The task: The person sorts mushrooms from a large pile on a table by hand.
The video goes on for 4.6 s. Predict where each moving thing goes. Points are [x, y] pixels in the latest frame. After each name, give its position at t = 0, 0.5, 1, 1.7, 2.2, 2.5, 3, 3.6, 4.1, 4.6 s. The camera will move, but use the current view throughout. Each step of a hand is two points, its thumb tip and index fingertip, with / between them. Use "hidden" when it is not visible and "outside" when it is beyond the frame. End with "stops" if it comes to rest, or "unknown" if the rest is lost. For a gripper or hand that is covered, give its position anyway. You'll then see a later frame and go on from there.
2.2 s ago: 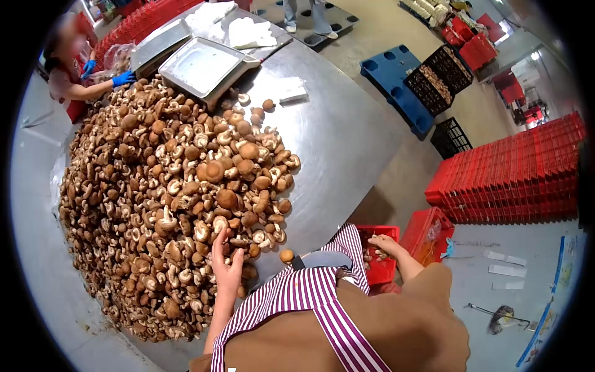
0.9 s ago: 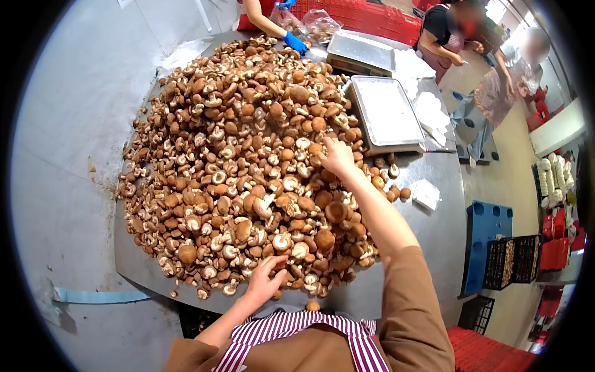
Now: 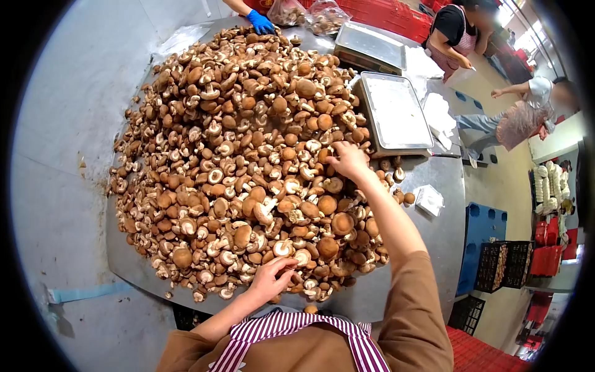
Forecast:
handful of brown mushrooms: hidden hidden hidden hidden hidden hidden [354, 128] [288, 237] [276, 270] [269, 257]
left hand: [292, 272]/[295, 261] [290, 272]/[294, 262] [289, 272]/[292, 262] [286, 269]/[290, 260] [286, 270]/[291, 261] [288, 267]/[292, 257] [287, 265]/[290, 255] [268, 227]/[286, 225] [279, 254]/[286, 242] [261, 236]/[280, 231]
right hand: [330, 160]/[336, 146] [341, 217]/[340, 207] [345, 174]/[347, 172] [318, 184]/[318, 170] [320, 127]/[330, 113] [320, 141]/[318, 132] [352, 128]/[353, 124] [301, 220]/[293, 214] [303, 143]/[311, 132] [265, 173]/[270, 157]

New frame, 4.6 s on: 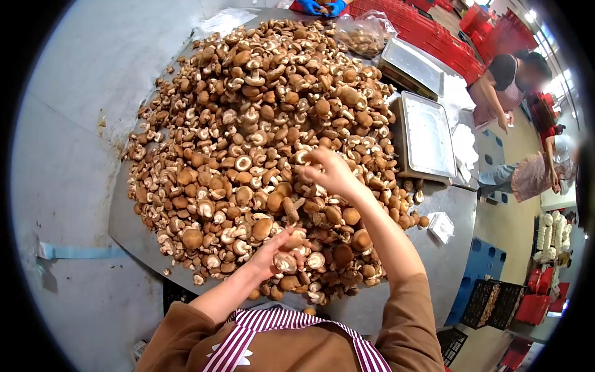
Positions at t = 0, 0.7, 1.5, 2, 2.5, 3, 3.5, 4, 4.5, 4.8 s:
handful of brown mushrooms: [288, 255] [289, 268] [278, 256] [263, 249] [258, 245] [281, 275] [317, 314] [350, 333] [331, 368] hidden
left hand: [286, 233]/[303, 231] [295, 266]/[304, 252] [275, 233]/[290, 222] [257, 228]/[275, 232] [251, 220]/[271, 216] [273, 252]/[289, 250] [318, 302]/[323, 286] [340, 339]/[359, 317] [327, 322]/[340, 304] [323, 312]/[333, 295]
right hand: [301, 172]/[308, 157] [347, 151]/[350, 143] [309, 174]/[302, 162] [256, 143]/[261, 130] [276, 139]/[271, 137] [302, 259]/[293, 247] [335, 307]/[315, 295] [365, 330]/[356, 321] [343, 366]/[338, 365] [375, 350]/[378, 347]

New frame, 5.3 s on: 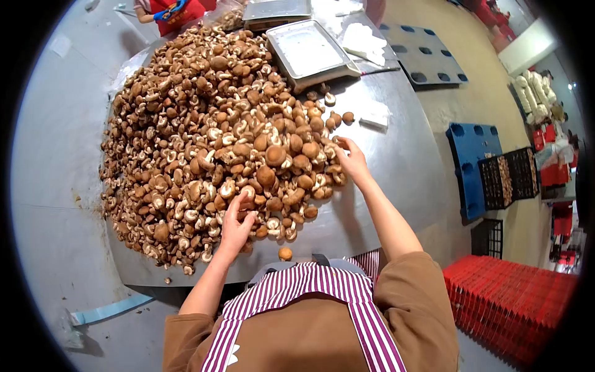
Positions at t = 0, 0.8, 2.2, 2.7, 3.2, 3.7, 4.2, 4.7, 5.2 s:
small white paper scrap: hidden hidden hidden [265, 96] [280, 106] [333, 145] [449, 182] hidden hidden
round brown mushroom: hidden hidden hidden hidden [382, 148] [382, 148] [382, 148] [382, 148] [400, 119]
left hand: [253, 213]/[246, 192] [294, 112]/[279, 101] [301, 177]/[297, 165] [285, 180]/[284, 172] [293, 189]/[291, 183] [308, 185]/[308, 176] [268, 263]/[261, 257] [310, 243]/[300, 235] [298, 252]/[295, 250]
right hand: [336, 149]/[339, 140] [313, 100]/[319, 88] [280, 132]/[276, 128] [276, 98]/[276, 97] [285, 111]/[287, 109] [338, 141]/[338, 146] [454, 185]/[456, 183] [362, 178]/[360, 171] [373, 122]/[373, 125]

